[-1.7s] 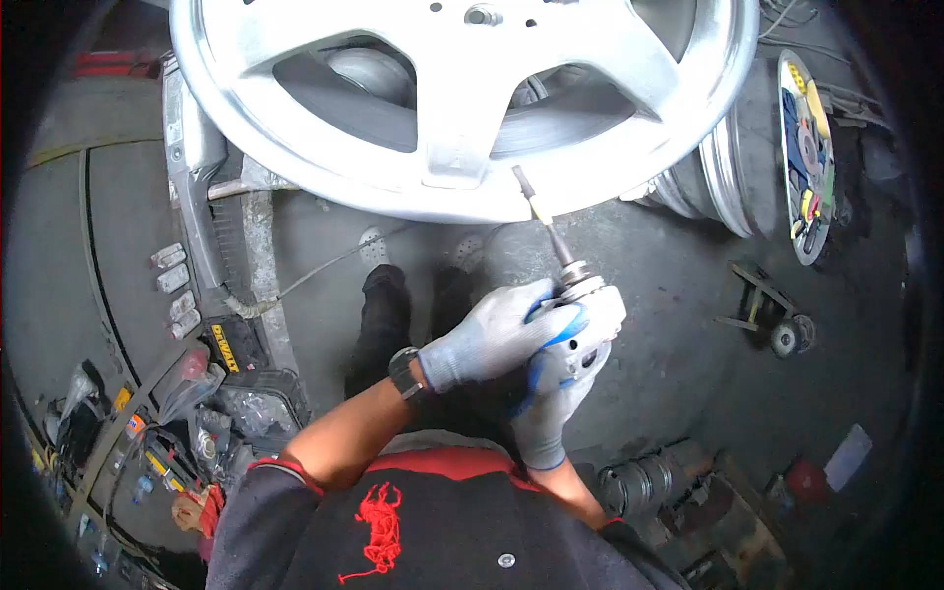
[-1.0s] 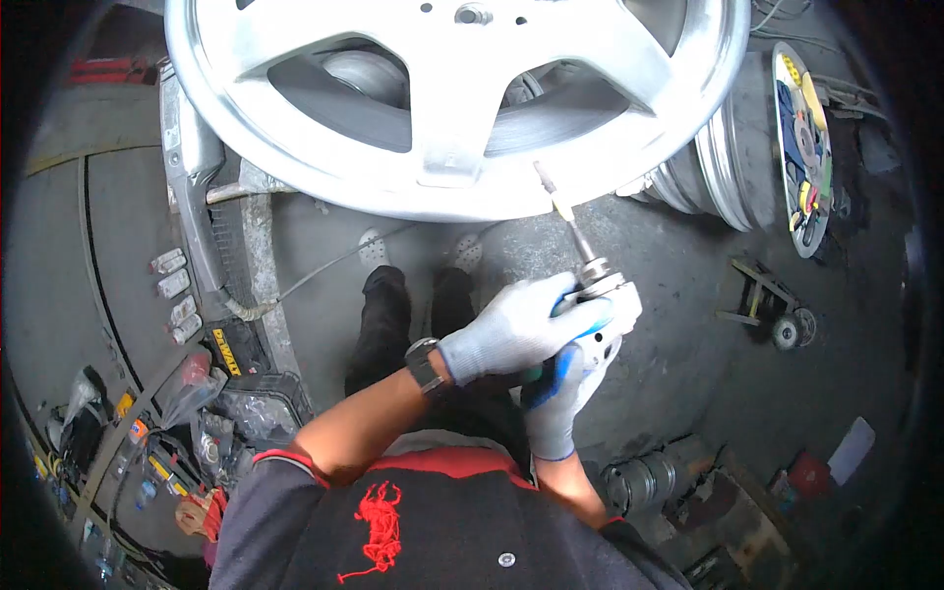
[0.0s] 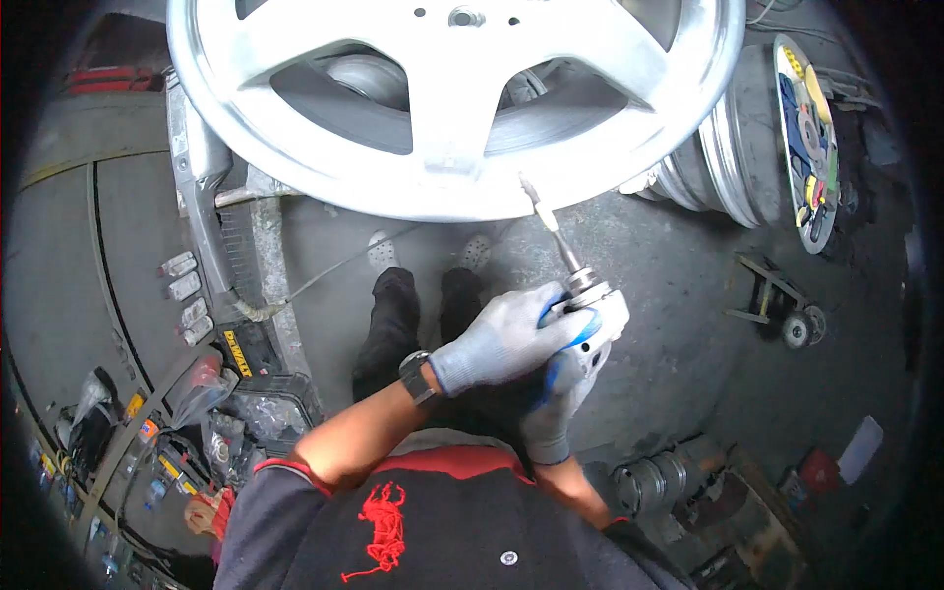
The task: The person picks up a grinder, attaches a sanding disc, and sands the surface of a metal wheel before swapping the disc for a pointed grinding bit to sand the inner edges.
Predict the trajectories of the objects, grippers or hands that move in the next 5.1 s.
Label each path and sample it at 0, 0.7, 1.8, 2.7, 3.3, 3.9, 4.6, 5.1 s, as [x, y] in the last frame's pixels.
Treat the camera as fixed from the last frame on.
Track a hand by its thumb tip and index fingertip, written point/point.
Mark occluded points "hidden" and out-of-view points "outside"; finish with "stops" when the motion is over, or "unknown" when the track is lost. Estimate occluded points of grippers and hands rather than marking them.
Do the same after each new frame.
angle grinder with pointed bit: [594, 317] [599, 309] [612, 293] [591, 293] [614, 285] [608, 279] [620, 267] [613, 259]
left hand: [584, 317]/[563, 311] [585, 302]/[586, 290] [590, 306]/[597, 265] [566, 294]/[584, 264] [594, 267]/[612, 277] [578, 267]/[598, 258] [589, 252]/[610, 247] [576, 256]/[603, 237]
right hand: [571, 347]/[590, 311] [550, 339]/[602, 302] [559, 329]/[623, 296] [535, 333]/[610, 295] [558, 317]/[629, 286] [547, 315]/[629, 285] [561, 301]/[642, 272] [549, 301]/[639, 264]

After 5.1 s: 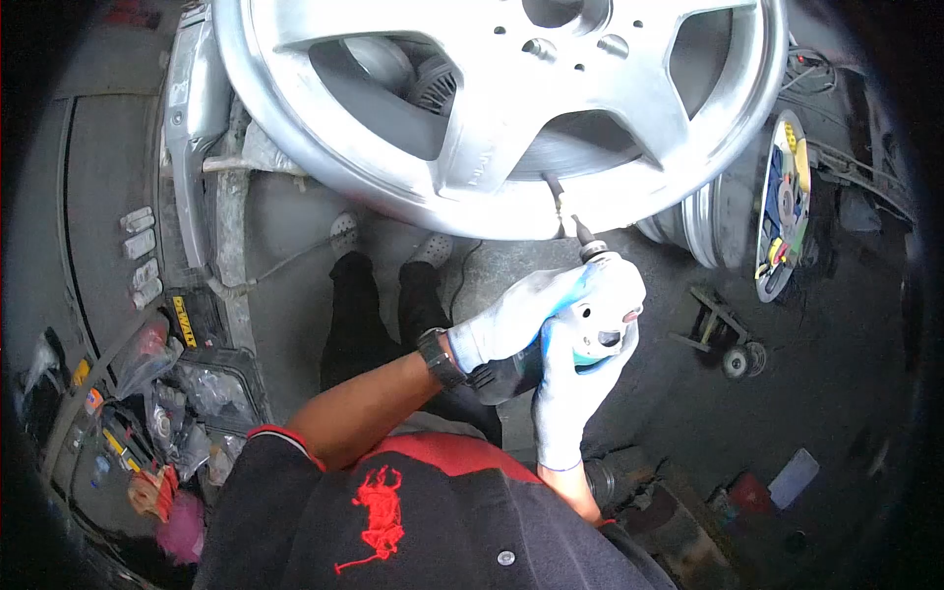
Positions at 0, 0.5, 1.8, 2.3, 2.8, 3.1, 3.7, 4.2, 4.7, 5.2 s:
angle grinder with pointed bit: [603, 295] [617, 290] [563, 300] [569, 298] [579, 295] [591, 295] [570, 304] [572, 303] [553, 304] [540, 311]
left hand: [574, 289]/[594, 273] [588, 282]/[610, 263] [521, 301]/[535, 273] [525, 308]/[538, 268] [534, 290]/[550, 260] [566, 305]/[581, 259] [536, 319]/[566, 269] [563, 281]/[581, 291] [540, 277]/[558, 278] [532, 282]/[541, 288]
right hand: [546, 325]/[622, 302] [565, 316]/[639, 294] [508, 347]/[593, 300] [511, 346]/[600, 290] [519, 342]/[601, 291] [552, 333]/[607, 296] [522, 329]/[583, 305] [540, 324]/[589, 316] [507, 320]/[567, 318] [493, 327]/[556, 323]

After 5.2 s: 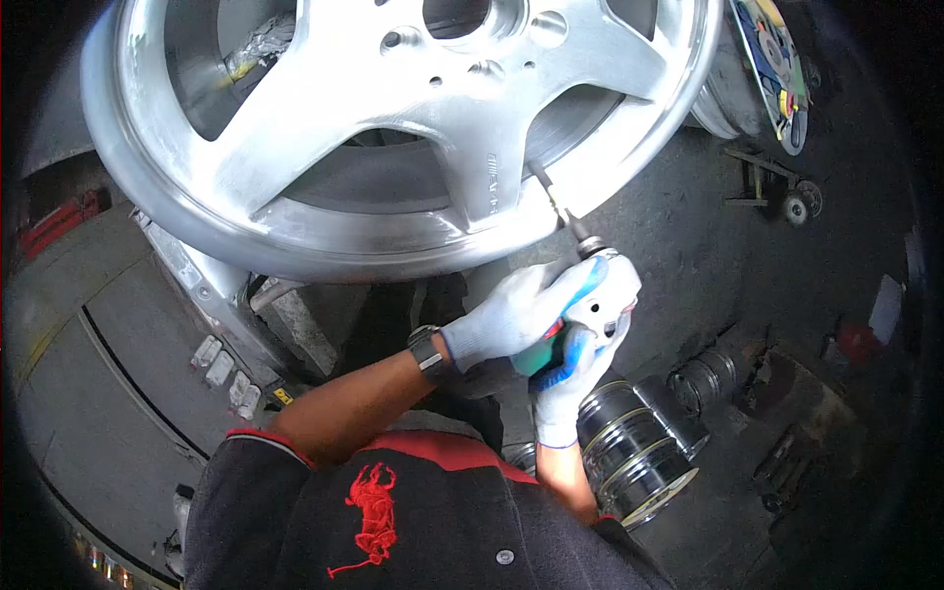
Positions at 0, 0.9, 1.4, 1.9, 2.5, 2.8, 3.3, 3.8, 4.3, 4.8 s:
angle grinder with pointed bit: [602, 294] [581, 304] [576, 299] [573, 304] [562, 309] [558, 311] [551, 316] [526, 333] [512, 334] [514, 336]
left hand: [585, 282]/[594, 272] [567, 272]/[570, 288] [567, 275]/[570, 261] [569, 288]/[565, 271] [553, 300]/[554, 290] [540, 320]/[548, 297] [537, 329]/[557, 303] [539, 344]/[541, 326] [532, 330]/[522, 316] [530, 333]/[522, 314]
right hand: [569, 326]/[619, 288] [554, 337]/[594, 295] [537, 336]/[583, 295] [537, 343]/[579, 300] [521, 338]/[571, 303] [519, 343]/[563, 308] [500, 343]/[538, 312] [459, 366]/[495, 338] [436, 370]/[482, 336] [442, 369]/[510, 340]

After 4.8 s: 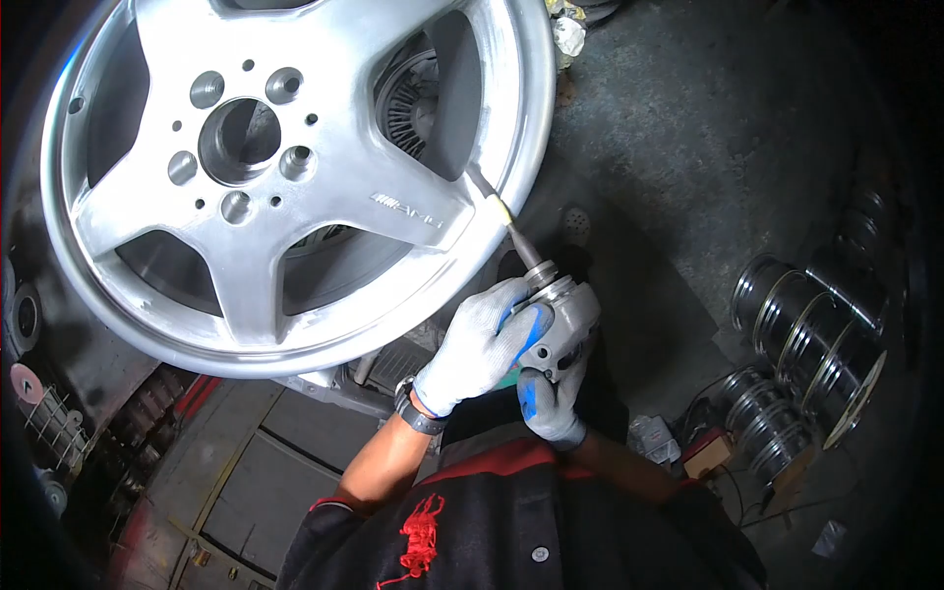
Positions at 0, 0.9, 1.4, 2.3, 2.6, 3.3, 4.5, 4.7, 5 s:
angle grinder with pointed bit: [559, 320] [553, 334] [554, 347] [574, 326] [568, 300] [573, 283] [583, 264] [589, 247] [572, 261]
left hand: [545, 323]/[537, 302] [533, 331]/[533, 291] [530, 351]/[534, 306] [537, 334]/[533, 322] [537, 307]/[527, 305] [533, 297]/[534, 286] [532, 267]/[560, 265] [545, 247]/[571, 248] [522, 253]/[568, 249]
right hand: [511, 378]/[578, 318] [511, 392]/[564, 317] [515, 409]/[558, 329] [536, 389]/[535, 347] [534, 365]/[561, 319] [534, 354]/[569, 306] [562, 336]/[603, 265] [549, 333]/[600, 253] [537, 330]/[598, 243]

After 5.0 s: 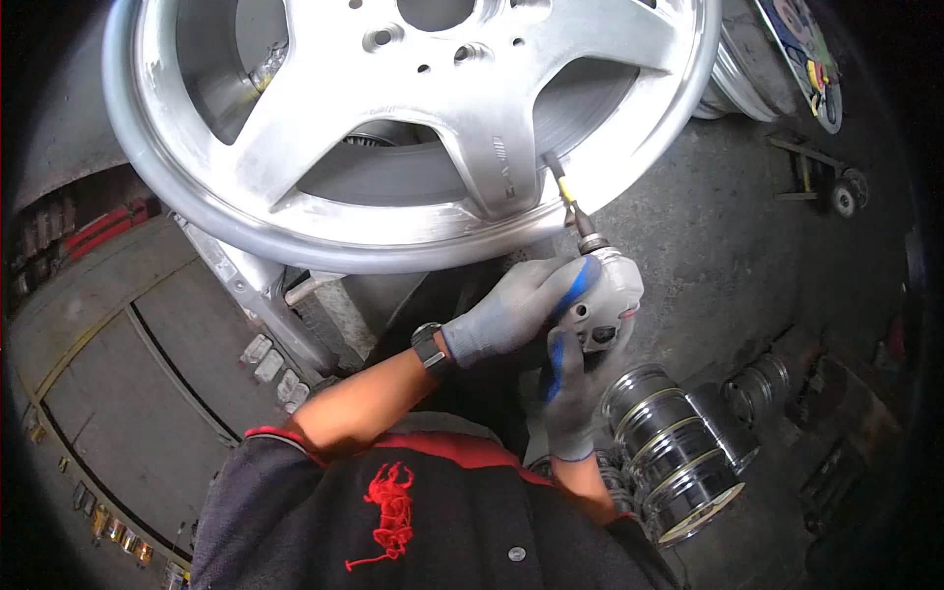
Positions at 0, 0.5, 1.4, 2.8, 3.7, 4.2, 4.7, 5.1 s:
angle grinder with pointed bit: [603, 289] [622, 281] [632, 275] [544, 330] [542, 338] [563, 309] [553, 316] [557, 304]
left hand: [583, 264]/[594, 279] [604, 275]/[592, 281] [608, 250]/[606, 270] [535, 319]/[528, 306] [532, 338]/[538, 309] [532, 310]/[541, 275] [527, 302]/[525, 295] [528, 312]/[545, 276]
right hand: [557, 328]/[618, 286] [600, 326]/[618, 272] [599, 320]/[631, 271] [488, 370]/[555, 320] [483, 380]/[548, 323] [506, 342]/[585, 304] [497, 357]/[564, 311] [494, 345]/[556, 295]

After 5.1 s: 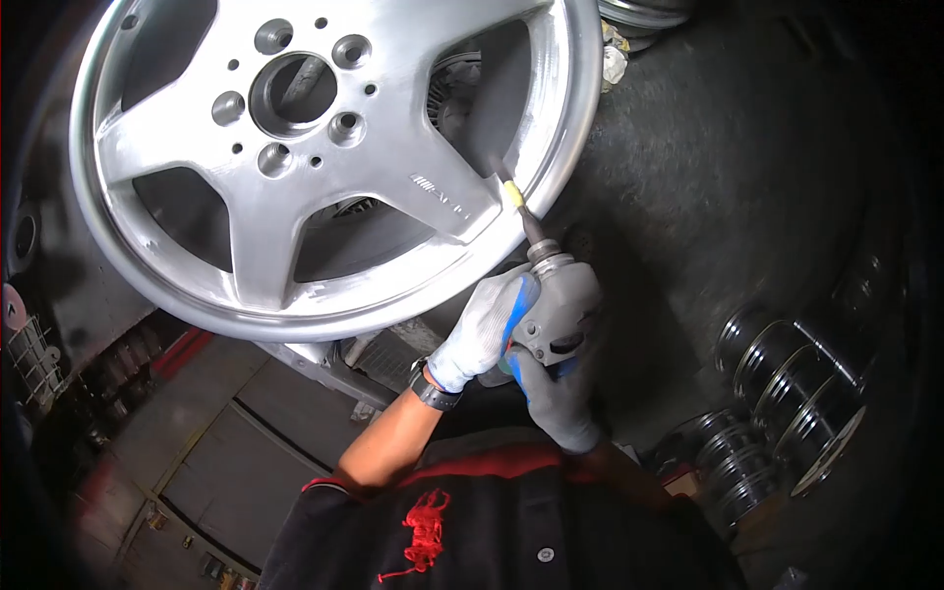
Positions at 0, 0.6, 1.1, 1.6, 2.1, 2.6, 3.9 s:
angle grinder with pointed bit: [559, 298] [554, 304] [554, 308] [580, 299] [582, 309] [580, 325] [536, 317]
left hand: [528, 317]/[534, 274] [531, 322]/[539, 268] [522, 292]/[547, 275] [537, 276]/[546, 293] [546, 310]/[556, 302] [529, 306]/[554, 299] [453, 293]/[510, 282]
right hand: [505, 359]/[561, 287] [497, 359]/[543, 301] [499, 370]/[544, 302] [525, 366]/[580, 299] [541, 383]/[555, 332] [535, 387]/[566, 315] [522, 373]/[558, 278]

